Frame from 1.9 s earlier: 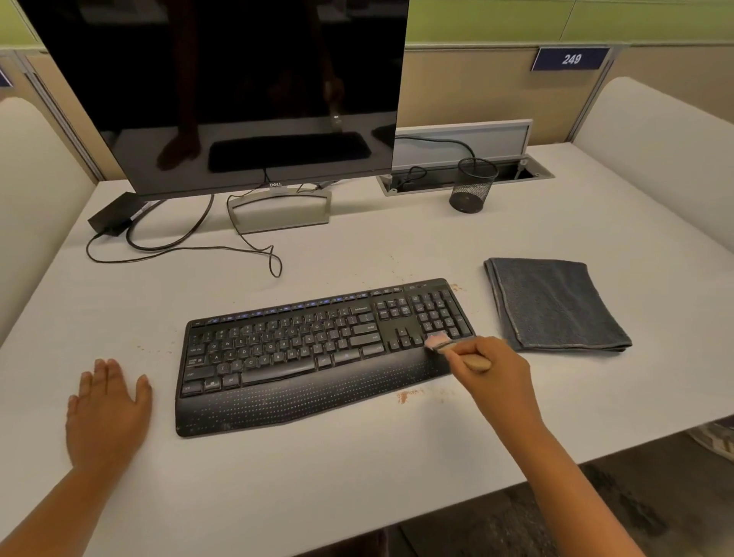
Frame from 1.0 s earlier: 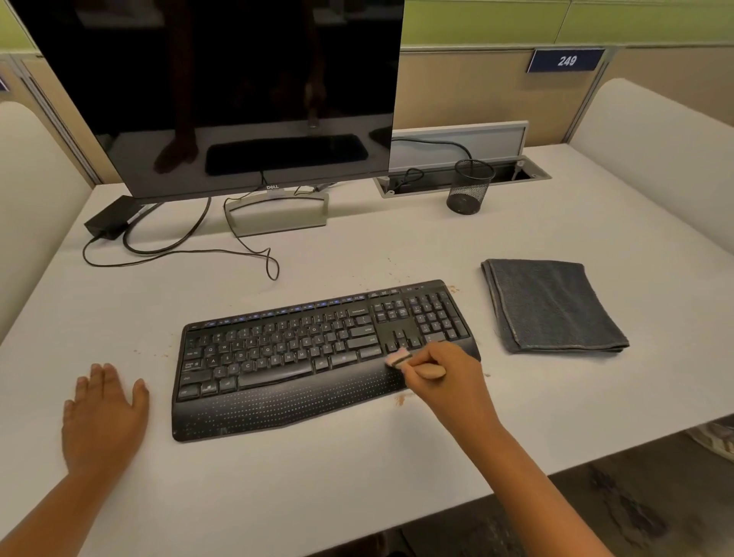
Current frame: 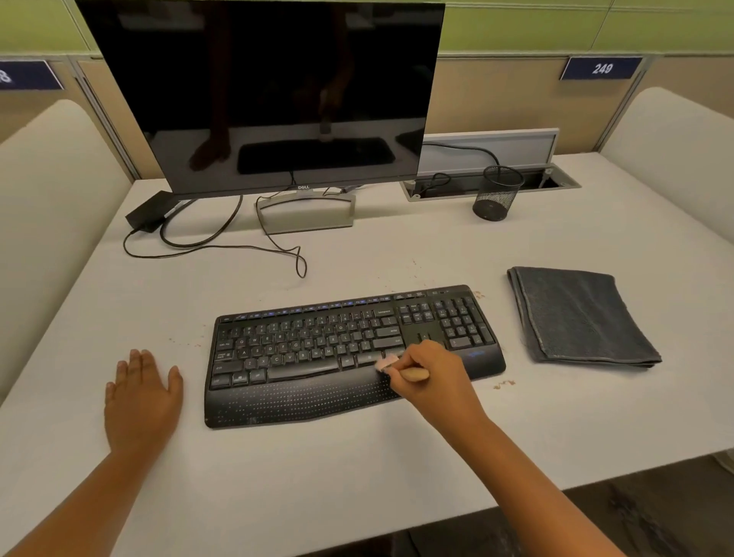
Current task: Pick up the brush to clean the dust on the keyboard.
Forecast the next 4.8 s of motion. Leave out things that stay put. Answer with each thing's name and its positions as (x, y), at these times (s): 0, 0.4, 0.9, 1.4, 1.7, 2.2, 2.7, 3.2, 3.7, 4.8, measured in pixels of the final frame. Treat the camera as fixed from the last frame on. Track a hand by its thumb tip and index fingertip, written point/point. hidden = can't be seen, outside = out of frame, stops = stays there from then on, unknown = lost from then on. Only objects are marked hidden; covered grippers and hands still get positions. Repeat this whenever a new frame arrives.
small wooden brush with pink bristles: (400, 370) (407, 353) (402, 366) (368, 374) (377, 396) (331, 414) (284, 406) (489, 376) (337, 296) (418, 278)
right hand: (394, 365)/(404, 378) (403, 355)/(405, 366) (391, 360)/(396, 372) (359, 371)/(362, 380) (360, 385)/(374, 400) (313, 404)/(319, 411) (273, 413)/(261, 413) (488, 377)/(474, 370) (335, 300)/(324, 293) (417, 281)/(412, 277)

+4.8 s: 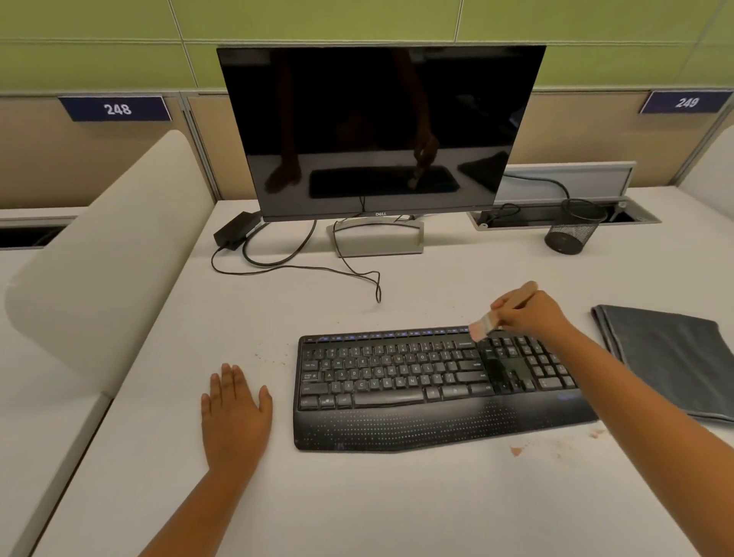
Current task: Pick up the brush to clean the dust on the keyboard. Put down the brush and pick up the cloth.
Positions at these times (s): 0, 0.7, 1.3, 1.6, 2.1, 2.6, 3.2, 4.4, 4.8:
small wooden brush with pink bristles: (503, 311) (593, 339) (631, 409) (613, 409) (617, 397) (621, 323) (580, 282) (553, 272) (553, 272)
left hand: (260, 389)/(229, 368) (259, 391)/(229, 371) (261, 393)/(228, 374) (259, 392)/(229, 378) (260, 392)/(232, 371) (367, 337)/(352, 305) (568, 293)/(550, 267) (632, 335)/(586, 322) (669, 341)/(632, 325)
right hand: (503, 314)/(496, 310) (594, 338)/(588, 338) (626, 399)/(619, 410) (603, 407)/(597, 413) (608, 396)/(605, 396) (622, 318)/(616, 313) (583, 291)/(576, 282) (693, 333)/(703, 319) (731, 346)/(719, 329)

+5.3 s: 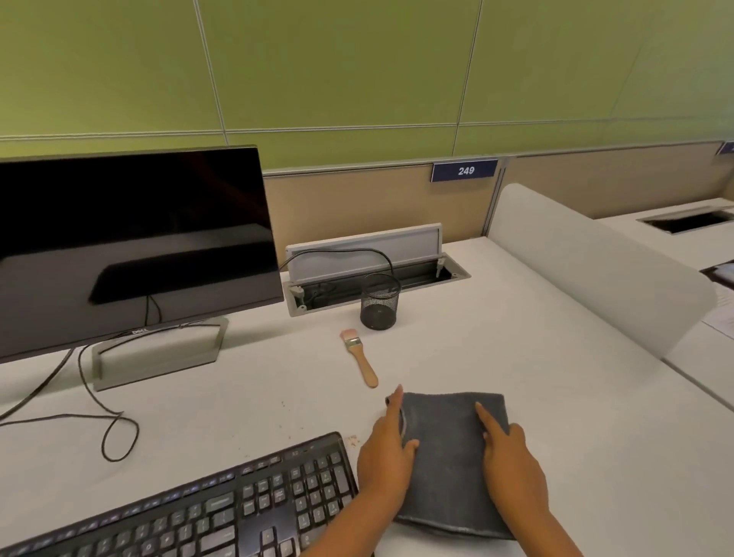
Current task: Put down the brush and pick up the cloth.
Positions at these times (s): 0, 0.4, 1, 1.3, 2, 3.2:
dark gray cloth: (451, 462) (376, 479) outside outside outside (355, 521)
left hand: (417, 433)/(400, 381) (332, 451)/(328, 409) outside/(61, 513) outside outside outside/(315, 515)
right hand: (486, 426)/(478, 401) (402, 444)/(402, 437) (185, 510)/(189, 477) (77, 548)/(96, 514) outside/(82, 545) (372, 474)/(375, 475)

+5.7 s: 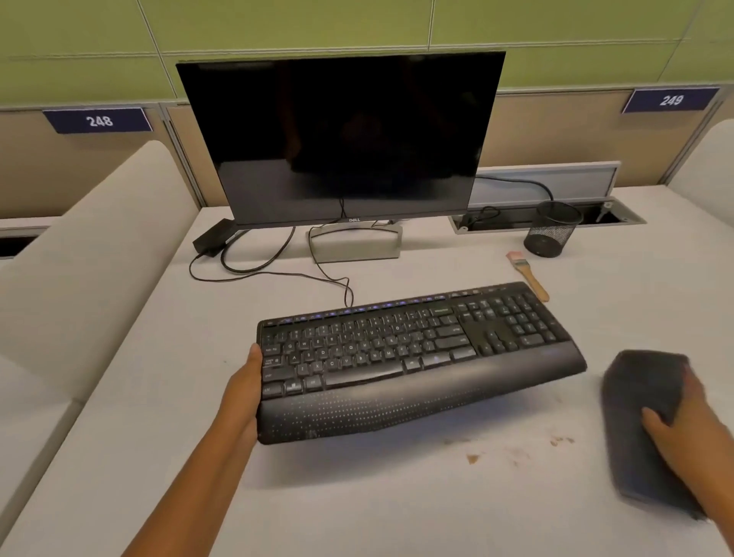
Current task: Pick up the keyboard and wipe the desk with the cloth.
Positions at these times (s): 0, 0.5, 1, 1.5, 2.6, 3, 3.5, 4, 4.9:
black keyboard: (415, 358) (381, 291) (352, 260) (295, 233) (344, 256) (349, 263) (359, 257) (342, 295) (350, 299)
dark gray cloth: (651, 427) (583, 456) (426, 399) (215, 472) (447, 330) (464, 332) (495, 323) (636, 392) (561, 396)
left hand: (258, 339)/(287, 356) (212, 288)/(241, 306) (174, 270)/(204, 284) (127, 250)/(161, 260) (180, 272)/(212, 291) (192, 278)/(222, 296) (199, 271)/(226, 289) (181, 294)/(213, 310) (186, 299)/(216, 315)
right hand: (599, 424)/(620, 395) (535, 457)/(554, 416) (407, 430)/(403, 411) (187, 528)/(167, 494) (408, 307)/(412, 299) (434, 322)/(430, 310) (468, 314)/(479, 301) (603, 376)/(618, 360) (545, 380)/(559, 372)

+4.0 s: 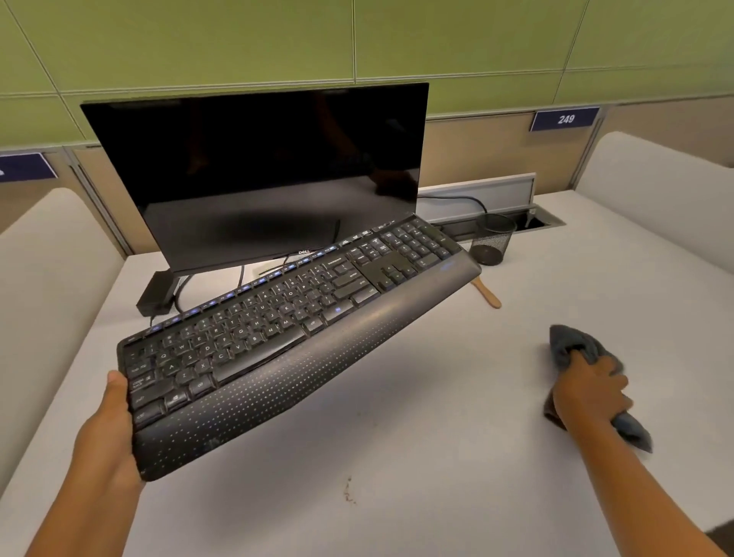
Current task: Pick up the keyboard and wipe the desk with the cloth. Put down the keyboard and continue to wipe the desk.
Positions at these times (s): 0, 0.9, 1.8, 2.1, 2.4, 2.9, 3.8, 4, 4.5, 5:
black keyboard: (304, 338) (323, 329) (328, 331) (332, 356) (328, 352) (327, 343) hidden hidden (339, 443) (344, 428)
dark gray cloth: (593, 382) (530, 399) (438, 453) (556, 422) (353, 499) (342, 460) (567, 378) (577, 376) (600, 372) (554, 413)
left hand: (110, 366)/(153, 378) (116, 373)/(157, 385) (138, 369)/(174, 379) (147, 386)/(179, 401) (147, 378)/(178, 392) (127, 390)/(166, 398) unknown
right hand: (562, 372)/(572, 354) (514, 387)/(525, 375) (432, 463)/(426, 443) (535, 420)/(537, 400) (317, 538)/(324, 509) (337, 514)/(323, 495) (548, 369)/(559, 354) unknown

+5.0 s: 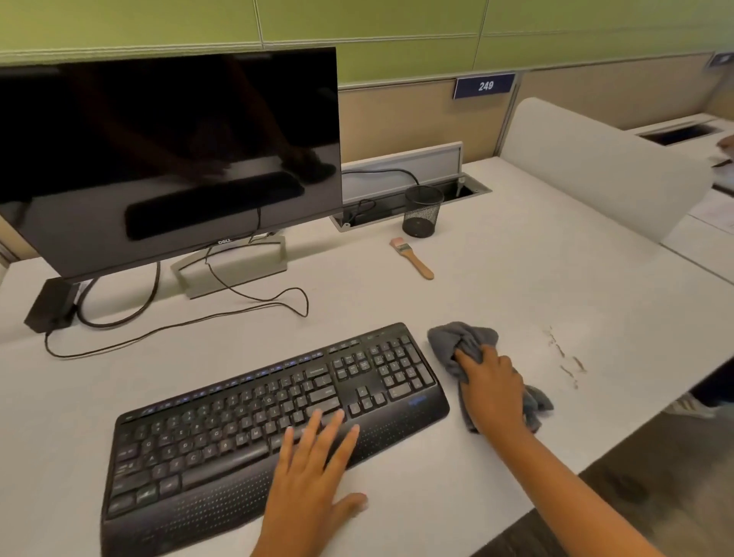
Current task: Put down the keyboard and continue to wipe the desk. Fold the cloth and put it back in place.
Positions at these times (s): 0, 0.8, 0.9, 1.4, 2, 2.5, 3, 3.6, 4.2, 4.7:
dark gray cloth: (482, 373) (666, 388) (729, 393) (470, 339) (730, 349) (459, 329) (682, 361) (672, 394) (593, 307) (515, 341)
left hand: (364, 490)/(351, 426) (436, 471)/(438, 427) (436, 468)/(437, 427) (433, 464)/(437, 424) (435, 468)/(438, 428) (440, 475)/(438, 434) (430, 459)/(438, 423) (432, 480)/(432, 435) (439, 477)/(437, 427) (461, 393)/(458, 381)
right hand: (467, 388)/(463, 362) (662, 388)/(670, 381) (713, 386)/(721, 375) (462, 336)/(457, 316) (704, 328)/(725, 319) (442, 334)/(436, 313) (670, 353)/(694, 348) (667, 394)/(669, 381) (556, 305)/(564, 275) (518, 338)/(527, 305)

